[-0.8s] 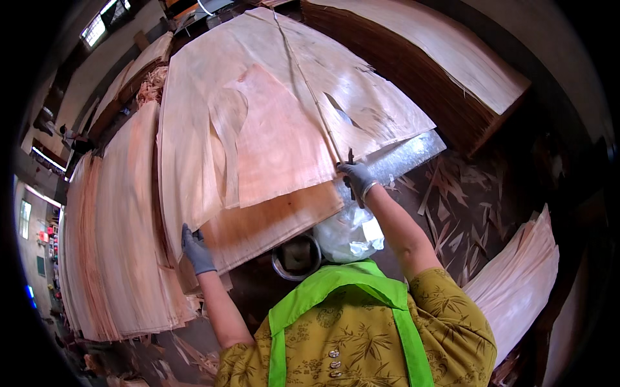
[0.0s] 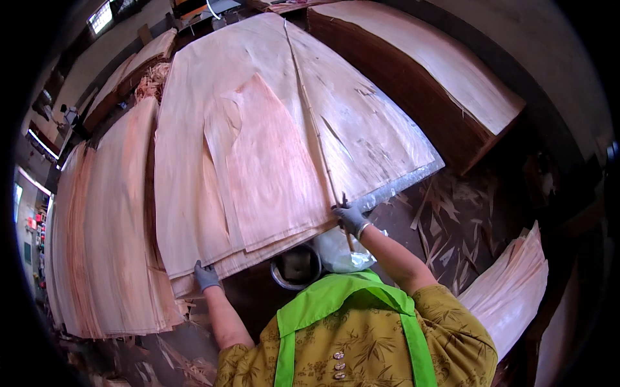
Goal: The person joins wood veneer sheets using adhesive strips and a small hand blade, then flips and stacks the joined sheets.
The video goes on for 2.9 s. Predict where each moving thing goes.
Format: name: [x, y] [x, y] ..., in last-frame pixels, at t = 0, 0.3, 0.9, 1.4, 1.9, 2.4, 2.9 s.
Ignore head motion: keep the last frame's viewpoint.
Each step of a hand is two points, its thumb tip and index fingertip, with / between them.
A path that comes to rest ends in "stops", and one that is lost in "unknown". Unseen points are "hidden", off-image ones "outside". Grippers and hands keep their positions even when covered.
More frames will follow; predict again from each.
long thin bamboo stick: [312, 118] [330, 135] [343, 153] [416, 126] [464, 75] [460, 71] [446, 50]
small dark hand blade: [344, 200] [377, 229] [418, 250] [479, 228] [511, 171] [491, 108] [458, 84]
left hand: [193, 264]/[196, 259] [198, 270]/[193, 268] [334, 210]/[323, 197] [442, 164]/[436, 144] [398, 140]/[384, 132] [485, 56]/[477, 43] [482, 32]/[473, 21]
right hand: [330, 209]/[331, 210] [366, 235]/[366, 239] [410, 253]/[412, 256] [473, 229]/[473, 230] [506, 169]/[506, 174] [489, 110]/[488, 111] [455, 84]/[456, 86]

